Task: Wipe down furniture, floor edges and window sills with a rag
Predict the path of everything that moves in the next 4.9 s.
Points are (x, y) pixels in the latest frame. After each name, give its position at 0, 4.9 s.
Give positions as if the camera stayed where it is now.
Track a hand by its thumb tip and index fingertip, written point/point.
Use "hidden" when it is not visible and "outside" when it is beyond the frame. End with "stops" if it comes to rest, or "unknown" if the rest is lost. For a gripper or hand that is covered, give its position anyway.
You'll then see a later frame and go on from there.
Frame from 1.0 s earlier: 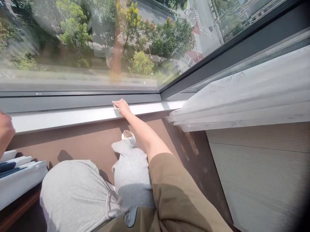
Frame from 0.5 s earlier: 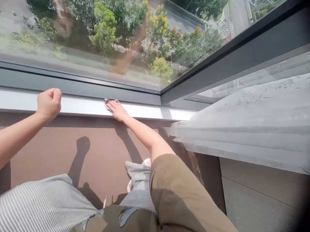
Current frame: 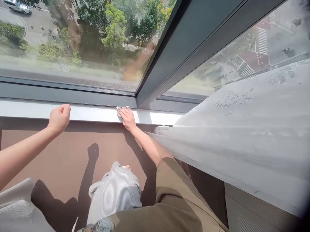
pinkish-gray rag: (122, 111) (86, 119)
left hand: (69, 107)/(67, 114) (76, 110)/(68, 113)
right hand: (122, 116)/(117, 113) (84, 122)/(79, 122)

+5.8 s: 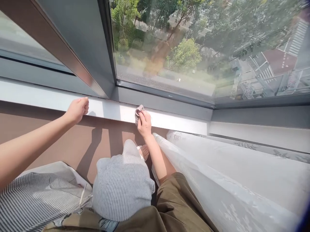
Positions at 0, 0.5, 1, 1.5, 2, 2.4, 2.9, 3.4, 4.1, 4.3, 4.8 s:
pinkish-gray rag: (139, 113) (108, 102) (128, 109) (105, 105) (116, 112) (117, 110) (118, 110) (130, 110) (149, 107) (150, 108) (155, 106)
left hand: (88, 101)/(81, 104) (87, 104)/(78, 106) (88, 108)/(82, 113) (92, 110)/(88, 114) (96, 101)/(93, 105) (111, 104)/(108, 112) (110, 101)/(100, 108) (102, 94)/(91, 102) (93, 89)/(94, 97) (104, 95)/(108, 103) (140, 111)/(127, 121)
right hand: (140, 117)/(138, 112) (111, 111)/(104, 106) (132, 110)/(128, 104) (104, 115)/(102, 108) (114, 110)/(116, 107) (115, 107)/(117, 102) (119, 106)/(120, 99) (134, 102)/(132, 99) (155, 101)/(151, 99) (156, 101)/(150, 99) (163, 99)/(157, 95)

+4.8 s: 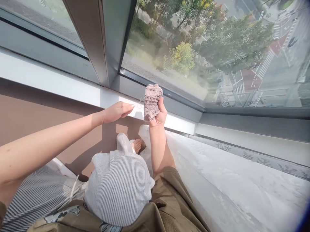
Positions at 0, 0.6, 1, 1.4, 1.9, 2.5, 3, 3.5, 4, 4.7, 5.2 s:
pinkish-gray rag: (152, 102) (184, 109) (122, 85) (182, 109) (178, 118) (160, 104) (160, 107) (131, 92) (103, 83) (124, 89) (134, 113)
left hand: (139, 105)/(123, 113) (123, 82)/(107, 92) (140, 81)/(120, 88) (138, 90)/(122, 95) (144, 98)/(128, 101) (147, 96)/(132, 100) (141, 93)/(125, 97) (110, 92)/(96, 98) (88, 90)/(74, 96) (55, 88)/(42, 96) (88, 84)/(77, 90)
right hand: (161, 96)/(156, 91) (178, 111)/(180, 107) (122, 95)/(120, 87) (183, 110)/(182, 107) (183, 118)/(183, 114) (165, 108)/(163, 101) (169, 110)/(168, 103) (131, 93)/(135, 90) (103, 88)/(98, 84) (123, 90)/(124, 84) (134, 111)/(131, 107)

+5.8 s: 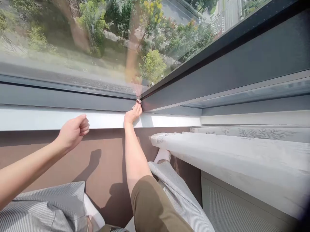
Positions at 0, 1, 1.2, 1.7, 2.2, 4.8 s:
pinkish-gray rag: (139, 102) (112, 105) (131, 103) (93, 97) (103, 100) outside
left hand: (88, 116)/(77, 127) (77, 119)/(65, 141) (70, 118)/(64, 139) (49, 112)/(58, 134) (36, 127)/(40, 148) outside
right hand: (132, 110)/(133, 102) (113, 110)/(109, 101) (130, 109)/(131, 101) (101, 108)/(93, 99) (108, 107)/(103, 101) outside

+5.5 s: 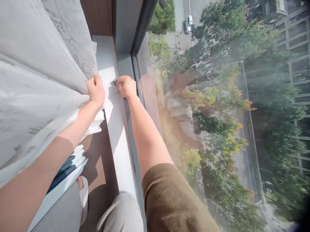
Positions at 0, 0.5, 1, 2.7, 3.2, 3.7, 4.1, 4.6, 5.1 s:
pinkish-gray rag: (116, 84) (121, 136) (131, 126) (122, 106) (129, 163) (134, 157) (138, 150) hidden hidden
sheer white curtain: (44, 84) (53, 79) (60, 74) hidden (52, 94) (75, 72) (111, 66) stops
right hand: (121, 80)/(118, 85) (124, 132)/(121, 134) (135, 126)/(138, 122) (125, 105)/(122, 109) (129, 164)/(129, 173) (136, 152)/(134, 155) (143, 142)/(139, 145) unknown

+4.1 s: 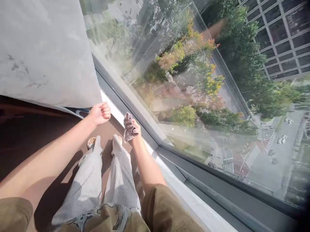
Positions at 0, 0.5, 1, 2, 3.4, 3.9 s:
left hand: (108, 104)/(99, 110) (64, 179)/(57, 199) unknown

